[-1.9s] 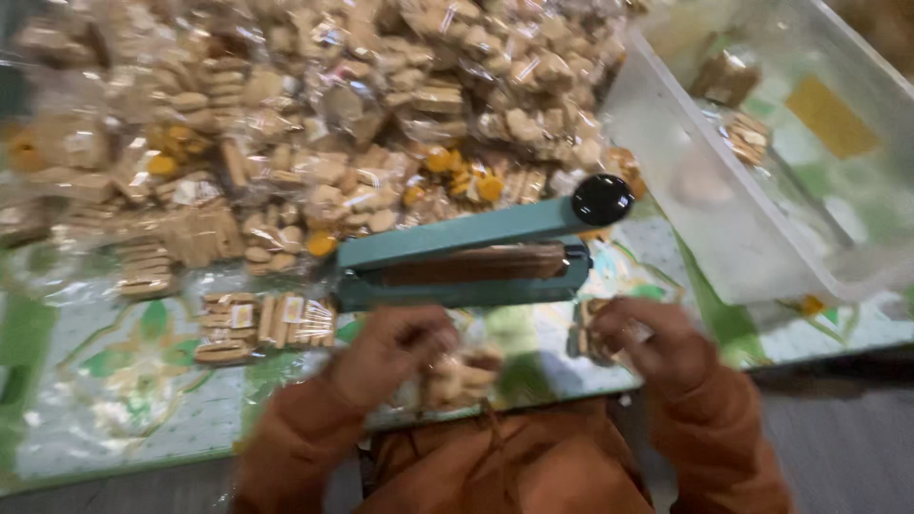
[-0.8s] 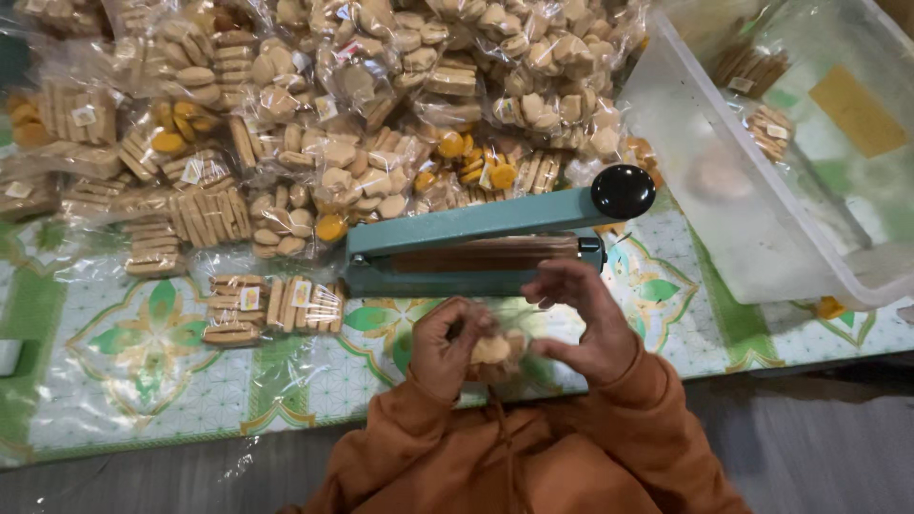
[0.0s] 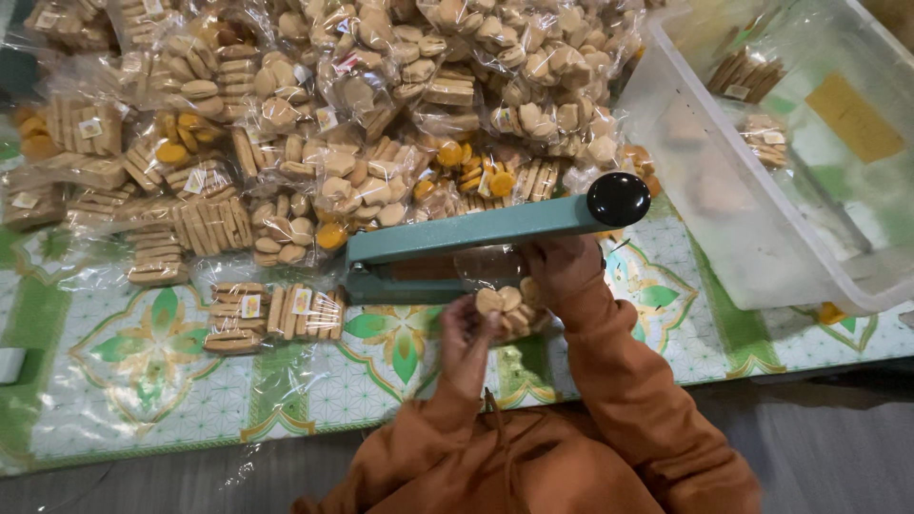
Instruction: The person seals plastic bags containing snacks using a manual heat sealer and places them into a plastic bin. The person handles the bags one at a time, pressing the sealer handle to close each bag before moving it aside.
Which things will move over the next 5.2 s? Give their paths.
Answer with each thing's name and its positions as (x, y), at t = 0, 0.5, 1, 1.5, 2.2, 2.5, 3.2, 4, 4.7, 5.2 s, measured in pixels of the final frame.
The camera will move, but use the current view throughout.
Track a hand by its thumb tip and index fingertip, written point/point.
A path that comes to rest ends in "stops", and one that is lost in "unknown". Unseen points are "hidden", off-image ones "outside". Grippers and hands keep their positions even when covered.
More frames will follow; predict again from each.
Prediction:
clear plastic bin with plain yellow tape: (783, 157) (783, 157) (783, 157) (783, 157) (783, 157) (783, 157) (783, 157) (822, 148) outside outside
bag of round cookies: (507, 306) (492, 297) (490, 298) (488, 297) (491, 301) (501, 331) hidden hidden hidden hidden
left hand: (492, 310)/(475, 295) (489, 307)/(488, 301) (484, 306)/(488, 300) (486, 305)/(491, 300) (492, 322)/(489, 305) (508, 359)/(508, 321) (348, 272)/(355, 217) (385, 296)/(382, 271) (431, 298)/(427, 276) (443, 299)/(439, 279)
right hand: (523, 240)/(522, 234) (649, 137)/(643, 136) (528, 235)/(559, 221) (532, 234)/(548, 215) (543, 216)/(547, 189) (532, 316)/(529, 290) (757, 283)/(736, 288) (835, 188)/(875, 158) (848, 211)/(893, 174) (770, 222)/(805, 184)

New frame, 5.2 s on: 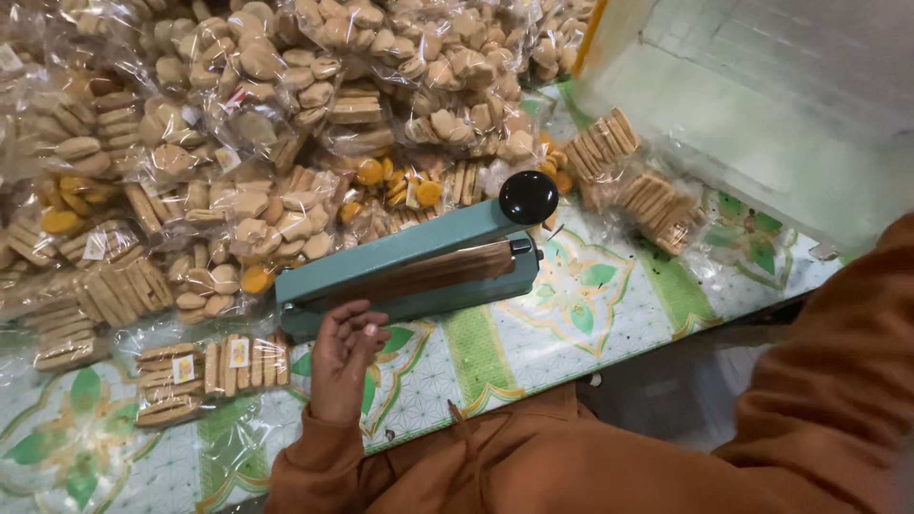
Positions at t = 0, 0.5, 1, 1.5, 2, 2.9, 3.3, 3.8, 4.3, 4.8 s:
clear plastic bin with plain yellow tape: (757, 107) (742, 92) (708, 112) (708, 112) (708, 112) (708, 112) (708, 112) hidden hidden hidden
bag of stick biscuits: (606, 188) (606, 188) (606, 188) (556, 233) (439, 322) (422, 317) (421, 320) (421, 318) (425, 318) (444, 364)
left hand: (370, 330)/(364, 309) (375, 334)/(368, 313) (391, 337)/(385, 316) (433, 360)/(418, 322) (434, 335)/(440, 329) (405, 321)/(421, 312) (403, 322)/(419, 316) (402, 320)/(418, 318) (408, 325)/(420, 318) (424, 360)/(410, 316)
right hand: (666, 191)/(687, 151) (654, 180)/(678, 137) (643, 195)/(659, 148) (588, 215)/(579, 213) (420, 267)/(407, 256) (454, 240)/(462, 213) (454, 242)/(462, 217) (455, 240)/(461, 218) (455, 212)/(452, 182) (455, 336)/(461, 334)

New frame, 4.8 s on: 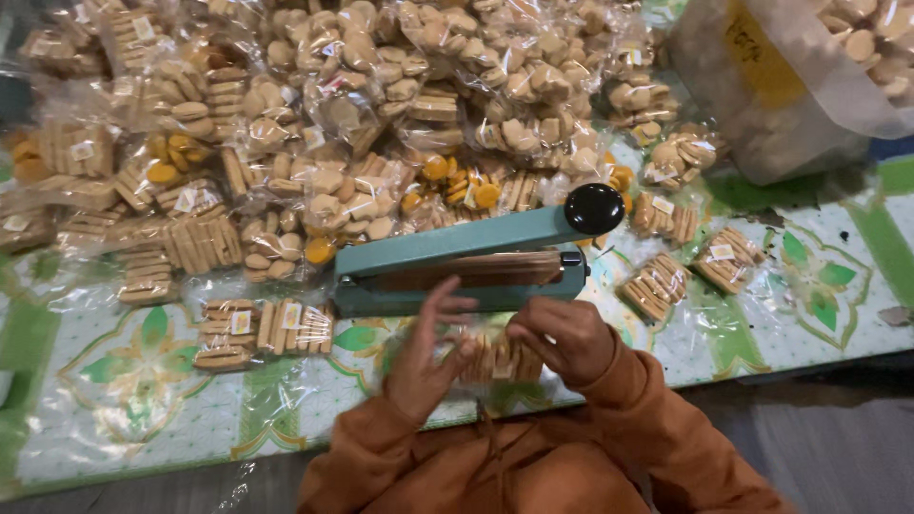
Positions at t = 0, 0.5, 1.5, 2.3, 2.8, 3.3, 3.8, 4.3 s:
bag of stick biscuits: (654, 287) (661, 283) (503, 329) (484, 301) (485, 305) (486, 306) (492, 315) (516, 372)
left hand: (475, 348)/(467, 304) (383, 273)/(383, 231) (498, 336)/(507, 327) (470, 306)/(485, 304) (472, 307)/(486, 305) (473, 308)/(487, 308) (480, 322)/(487, 311) (502, 355)/(496, 331)
right hand: (509, 331)/(515, 330) (652, 292)/(676, 260) (497, 273)/(489, 262) (522, 241)/(537, 231) (525, 241)/(546, 233) (529, 238)/(545, 233) (552, 226)/(558, 205) (539, 344)/(539, 344)

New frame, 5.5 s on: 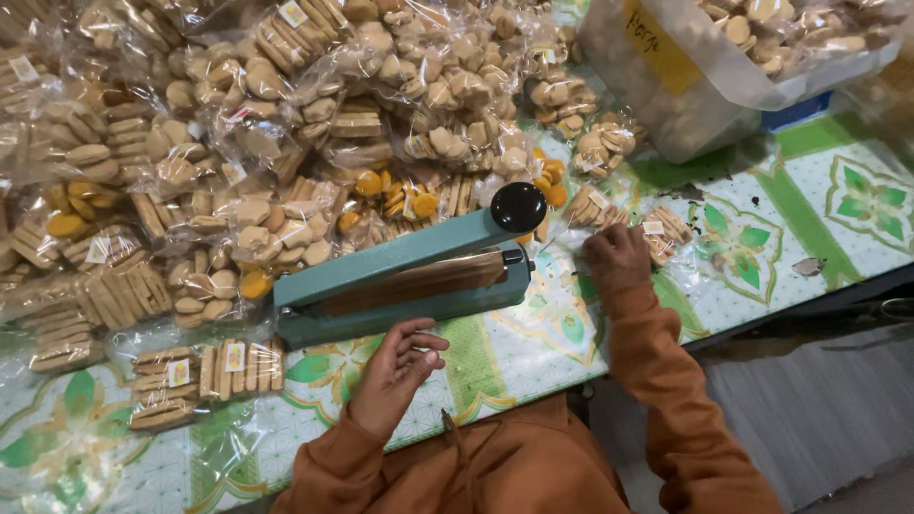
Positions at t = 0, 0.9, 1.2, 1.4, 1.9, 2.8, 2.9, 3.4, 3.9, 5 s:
bag of stick biscuits: (596, 211) (439, 346) (440, 334) (434, 324) (427, 316) (428, 321) (428, 318) (428, 321) (427, 348) hidden
left hand: (434, 359)/(430, 329) (411, 327)/(418, 321) (406, 326)/(376, 316) (436, 330)/(430, 318) (420, 317)/(426, 310) (419, 319)/(430, 315) (419, 318)/(430, 315) (418, 320)/(429, 317) (436, 362)/(430, 331) (349, 327)/(349, 285)
right hand: (592, 246)/(590, 243) (488, 317)/(484, 312) (448, 270)/(445, 258) (441, 267)/(439, 255) (477, 221)/(470, 200) (451, 251)/(465, 236) (449, 251)/(461, 235) (443, 250)/(456, 230) (449, 320)/(437, 295) (680, 257)/(686, 243)

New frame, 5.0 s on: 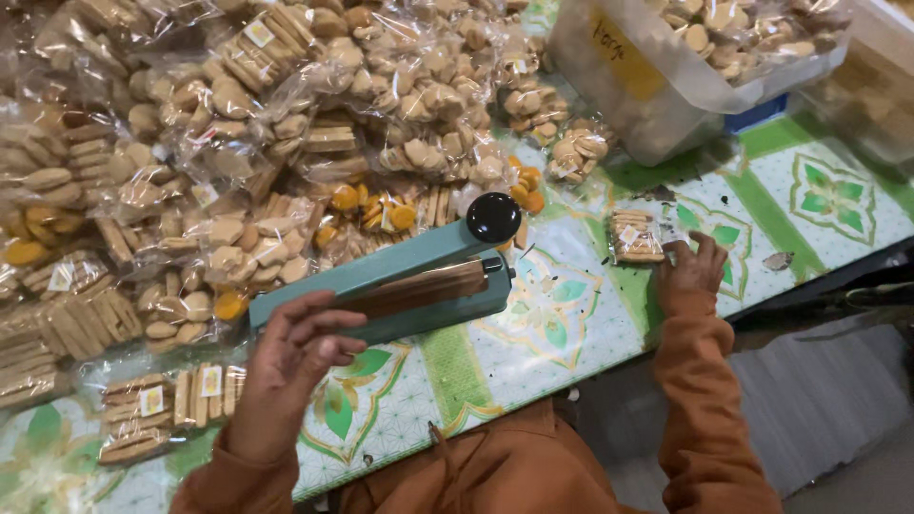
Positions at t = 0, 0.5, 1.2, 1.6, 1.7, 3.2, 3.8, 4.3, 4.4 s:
cookie-filled bin with handwritten yellow label: (693, 64) (693, 64) (693, 64) (693, 64) (693, 64) (693, 64) (693, 64) (719, 48) (726, 77)
bag of stick biscuits: (637, 237) (469, 359) (401, 340) (390, 343) (389, 339) (407, 366) (332, 199) hidden hidden
left hand: (332, 342)/(330, 299) (466, 399)/(453, 336) (393, 340)/(407, 338) (379, 338)/(393, 334) (376, 340)/(393, 336) (411, 367)/(415, 343) (258, 288)/(260, 259) (276, 370)/(276, 329) (279, 372)/(279, 336)
right hand: (660, 257)/(665, 244) (498, 331)/(494, 323) (423, 176)/(414, 162) (419, 272)/(442, 256) (418, 264)/(443, 247) (450, 315)/(445, 296) (578, 233)/(579, 231) (697, 119)/(720, 103) (701, 157)/(718, 158)

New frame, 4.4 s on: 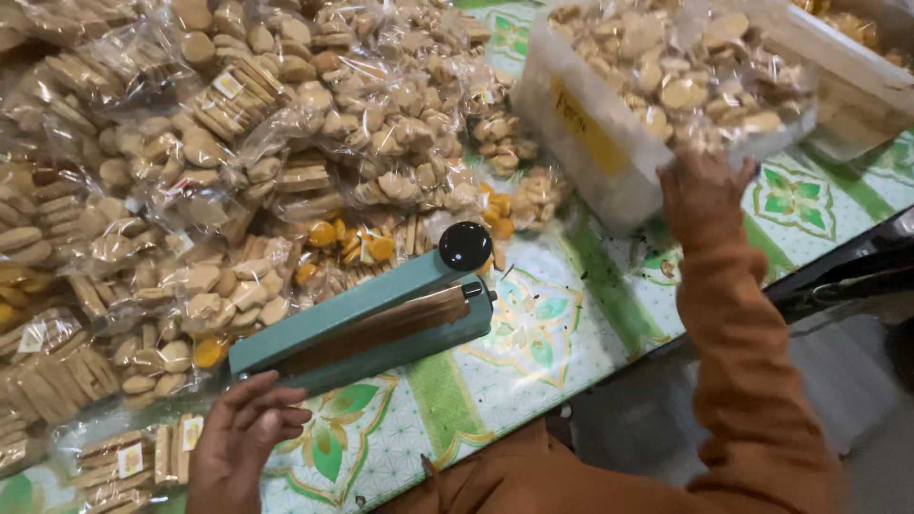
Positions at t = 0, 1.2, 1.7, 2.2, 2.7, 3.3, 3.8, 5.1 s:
teal heat sealer: (364, 328) (364, 328) (364, 328) (364, 328) (364, 328) (364, 328) (364, 328) (354, 345)
cookie-filled bin with handwritten yellow label: (664, 103) (597, 183) stops
bag of round cookies: hidden (475, 359) (410, 387) (403, 399) (351, 435) (406, 401) (413, 361) (390, 364)
left hand: (270, 416)/(268, 380) (468, 452)/(415, 358) (396, 379)/(401, 376) (388, 393)/(384, 383) (360, 409)/(349, 402) (380, 402)/(362, 397) (437, 371)/(435, 356) (396, 371)/(406, 370)
right hand: (657, 172)/(673, 172) (470, 340)/(493, 325) (418, 392)/(421, 357) (428, 402)/(406, 389) (456, 355)/(454, 333) (433, 383)/(441, 368) (416, 308)/(420, 290) (394, 295)/(415, 270)

